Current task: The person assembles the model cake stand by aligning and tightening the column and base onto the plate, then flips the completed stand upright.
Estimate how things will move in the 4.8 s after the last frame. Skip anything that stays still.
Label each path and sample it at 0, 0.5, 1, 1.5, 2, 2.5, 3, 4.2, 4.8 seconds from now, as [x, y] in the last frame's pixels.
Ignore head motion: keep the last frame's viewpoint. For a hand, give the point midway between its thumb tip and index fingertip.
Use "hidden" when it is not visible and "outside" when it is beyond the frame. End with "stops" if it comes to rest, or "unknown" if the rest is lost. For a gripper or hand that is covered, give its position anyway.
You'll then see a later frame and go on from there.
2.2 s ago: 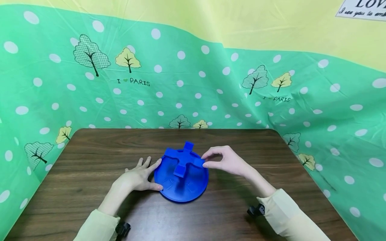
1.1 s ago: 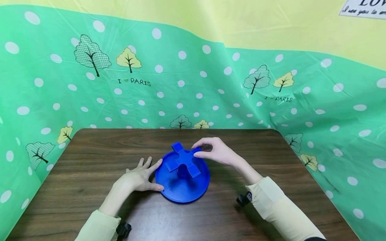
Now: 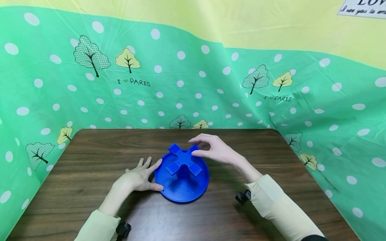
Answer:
right hand: [197, 149] [200, 158] [204, 158] [197, 153] [200, 162] [201, 158] [194, 153] [197, 153] [200, 159]

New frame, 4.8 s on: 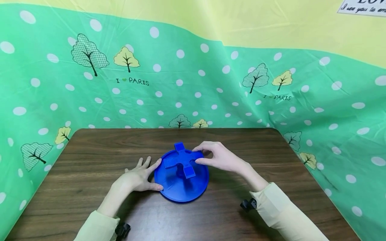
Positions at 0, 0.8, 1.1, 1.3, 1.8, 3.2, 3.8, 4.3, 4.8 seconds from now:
blue cross-shaped stand base: [184, 158] [184, 158] [184, 158] [184, 158] [184, 158] [183, 157] [185, 153] [189, 150] [190, 152]
blue round plate with column: [182, 179] [182, 179] [182, 179] [182, 179] [182, 179] [182, 178] [183, 171] [186, 160] [186, 151]
right hand: [199, 158] [200, 157] [203, 151] [208, 148] [211, 155] [210, 167] [212, 161] [214, 152] [214, 145]

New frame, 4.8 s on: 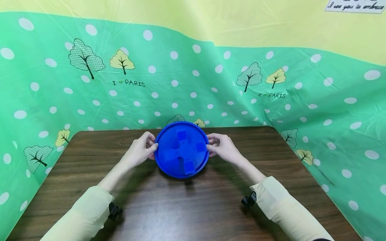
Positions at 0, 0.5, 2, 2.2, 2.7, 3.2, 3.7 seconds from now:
blue cross-shaped stand base: [186, 151] [186, 154] [182, 163] [182, 164] [182, 163] [181, 167] hidden
blue round plate with column: [182, 150] [181, 144] [184, 137] [183, 138] [183, 140] [182, 144] hidden

